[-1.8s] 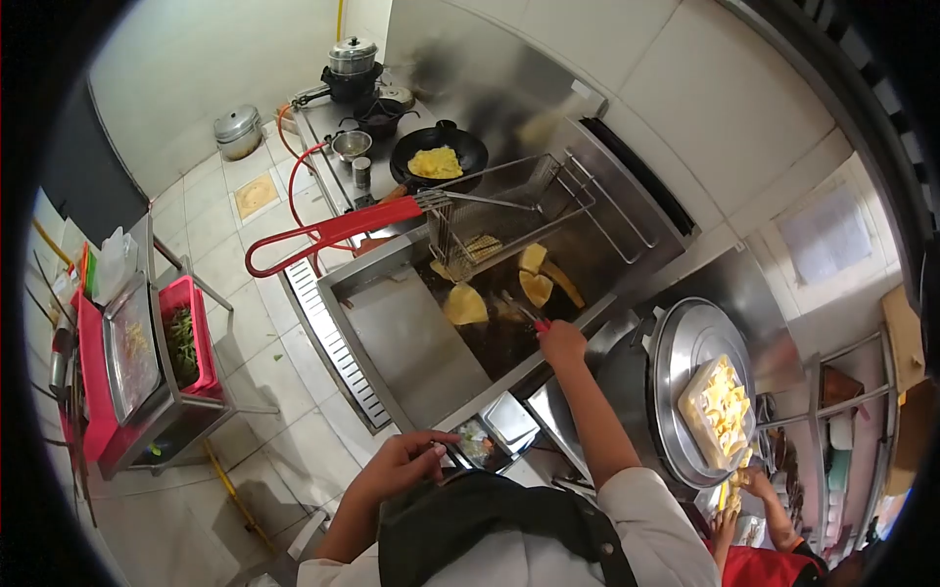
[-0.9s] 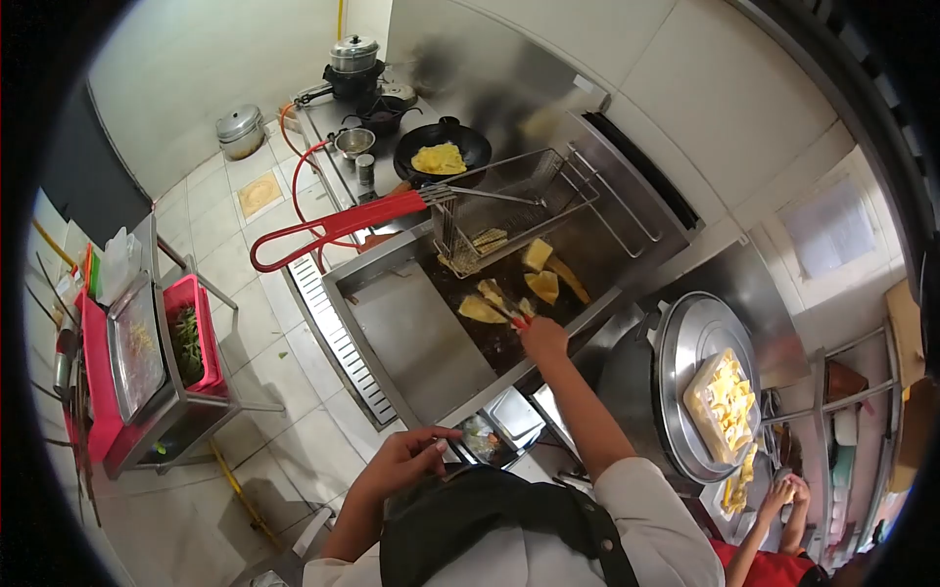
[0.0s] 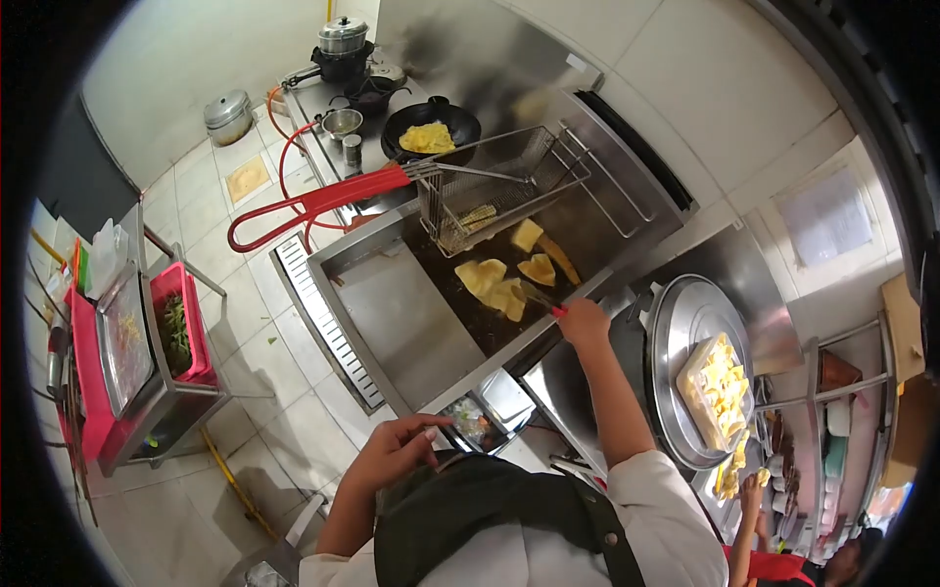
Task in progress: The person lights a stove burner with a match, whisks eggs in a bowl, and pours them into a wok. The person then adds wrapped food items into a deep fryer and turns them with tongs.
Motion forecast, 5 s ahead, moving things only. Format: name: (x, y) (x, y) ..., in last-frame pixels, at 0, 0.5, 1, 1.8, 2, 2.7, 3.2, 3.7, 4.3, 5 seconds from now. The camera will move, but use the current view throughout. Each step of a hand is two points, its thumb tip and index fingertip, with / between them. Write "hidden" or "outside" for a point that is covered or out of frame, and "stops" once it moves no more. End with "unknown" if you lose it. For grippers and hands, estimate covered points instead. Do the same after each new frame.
red-handled metal tongs: (543, 301) (531, 313) (530, 312) (525, 246) (527, 252) (511, 271) (497, 265) (501, 277) (505, 295) (518, 303)
yellow wrapped wonton: (505, 298) (513, 299) (499, 317) (486, 322) stops
yellow wrapped wonton: hidden hidden hidden hidden hidden (520, 251) (508, 266) (501, 265) (494, 275) (493, 368)
left hand: (435, 432)/(451, 425) (440, 438)/(454, 428) (441, 446)/(455, 436) (431, 452)/(441, 440) (444, 462)/(450, 453) (486, 473)/(488, 463) (483, 472)/(486, 460) (473, 466)/(478, 455) (467, 473)/(475, 459) (480, 512)/(487, 493)
right hand: (564, 317)/(570, 317) (551, 328)/(566, 326) (558, 322)/(573, 320) (534, 262)/(542, 268) (534, 263)/(541, 270) (519, 288)/(520, 288) (509, 284)/(515, 284) (524, 296)/(529, 295) (528, 314)/(531, 311) (556, 317)/(563, 312)

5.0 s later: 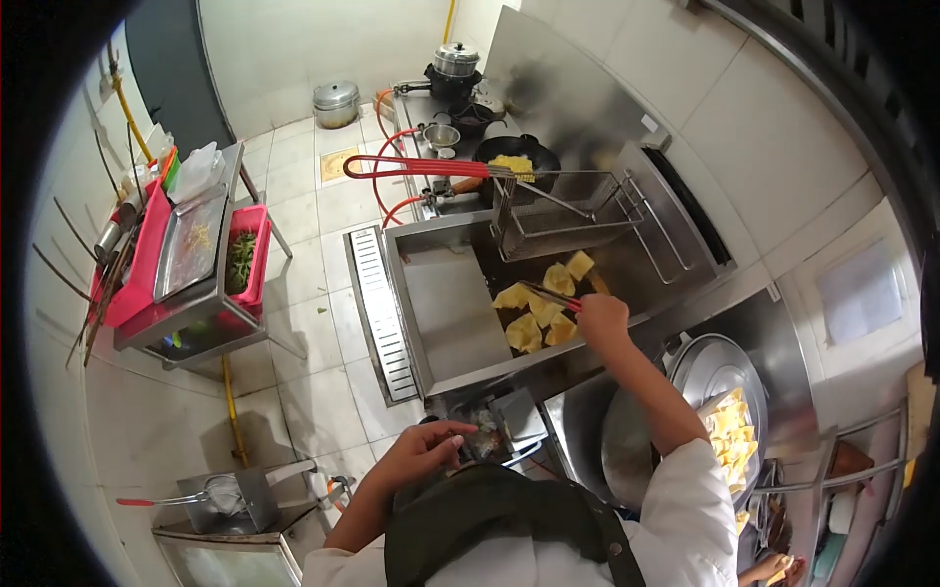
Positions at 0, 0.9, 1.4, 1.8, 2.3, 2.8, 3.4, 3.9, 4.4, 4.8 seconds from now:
red-handled metal tongs: (552, 296) (529, 277) (521, 279) (568, 278) (567, 274) (560, 295) (546, 324) (582, 306) (597, 285) (608, 287)
yellow wrapped wonton: (545, 308) (545, 308) (545, 308) (545, 308) (545, 308) (542, 295) (529, 277) stops
yellow wrapped wonton: (524, 333) (524, 333) (524, 333) (524, 333) (524, 333) (524, 333) (519, 309) (510, 294) stops
yellow wrapped wonton: (560, 332) (560, 332) (560, 332) (560, 332) (560, 332) (560, 332) (560, 332) (557, 313) (537, 300) (537, 300)
yellow wrapped wonton: (513, 296) (507, 240) (516, 245) (524, 235) (524, 235) (524, 235) (524, 235) hidden hidden hidden
left hand: (461, 440)/(474, 431) (466, 409)/(477, 405) (448, 392)/(460, 388) (455, 382)/(466, 383) (452, 385)/(463, 385) (457, 379)/(470, 378) (466, 380)/(478, 380) (458, 375)/(468, 376) (442, 366)/(455, 366) (445, 358)/(456, 359)
right hand: (582, 316)/(589, 313) (544, 299)/(554, 301) (533, 298)/(545, 302) (575, 301)/(585, 306) (578, 299)/(589, 304) (576, 313)/(590, 313) (561, 338)/(576, 338) (599, 316)/(612, 316) (608, 307)/(614, 306) (626, 298)/(637, 298)

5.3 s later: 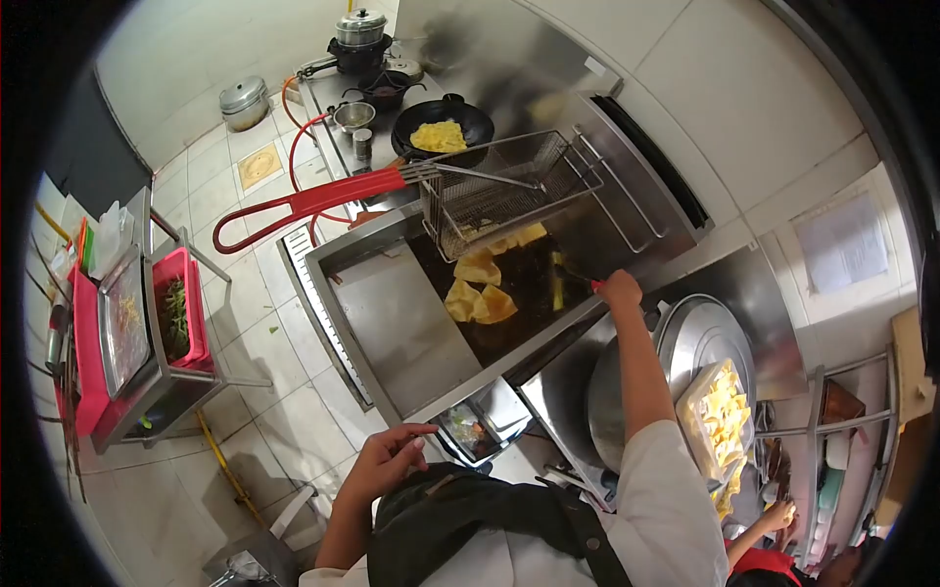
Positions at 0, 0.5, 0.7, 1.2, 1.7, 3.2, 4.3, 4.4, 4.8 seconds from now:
red-handled metal tongs: (580, 276) (562, 262) (544, 257) (542, 263) (534, 311) (521, 319) (494, 342) (456, 336) (353, 292)
yellow wrapped wonton: (463, 301) (463, 301) (463, 301) (463, 301) (463, 301) (463, 301) (431, 313) (398, 307) (341, 282)
yellow wrapped wonton: (493, 305) (493, 305) (493, 305) (493, 305) (493, 305) (487, 318) (456, 309) stops
left hand: (421, 441)/(433, 433) (418, 453)/(432, 441) (409, 452)/(422, 440) (392, 450)/(406, 439) (417, 452)/(431, 443) (405, 486)/(421, 472) (439, 528)/(452, 511) (435, 537)/(447, 519) (365, 551)/(376, 533)
right hand: (600, 290)/(615, 285) (576, 278)/(590, 273) (556, 276)/(568, 276) (561, 281)/(574, 281) (555, 333)/(567, 329) (544, 340)/(565, 337) (539, 366)/(543, 364) (503, 357)/(509, 359) (388, 307)/(406, 319)

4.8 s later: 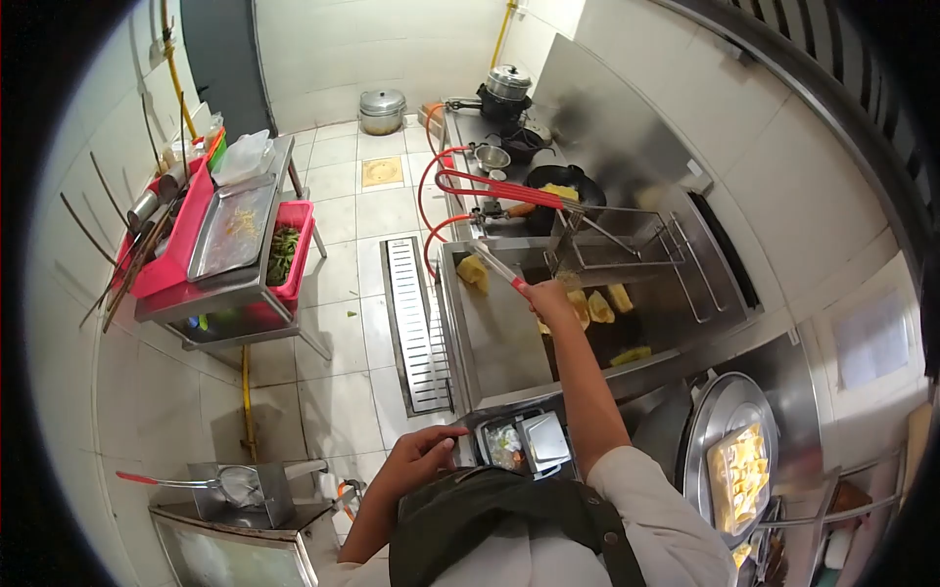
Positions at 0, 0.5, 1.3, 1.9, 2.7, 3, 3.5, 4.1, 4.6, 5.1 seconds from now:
red-handled metal tongs: (499, 269) (529, 291) (548, 304) (580, 340) (597, 326) (606, 322) (615, 329) (537, 281) (550, 298) (565, 335)
yellow wrapped wonton: (577, 305) (577, 305) (577, 305) (577, 305) (586, 303) (589, 293) (574, 277) stops
yellow wrapped wonton: (561, 312) (561, 312) (561, 312) (561, 312) (561, 312) (561, 312) (572, 304) (487, 264) (509, 276) (524, 281)
left hand: (454, 442)/(466, 434) (456, 415)/(469, 409) (468, 398)/(480, 393) (507, 403)/(513, 402) (396, 504)/(394, 497) (403, 461)/(402, 465) (401, 463)/(401, 470) (392, 471)/(393, 476) (393, 457)/(394, 462) (395, 458)/(396, 463)
right hand: (521, 288)/(530, 302) (543, 310)/(556, 312) (573, 336)/(581, 329) (593, 360)/(603, 353) (609, 350)/(617, 345) (616, 351)/(622, 348) (644, 358)/(649, 347) (561, 307)/(566, 299) (566, 328)/(572, 326) (587, 360)/(584, 372)

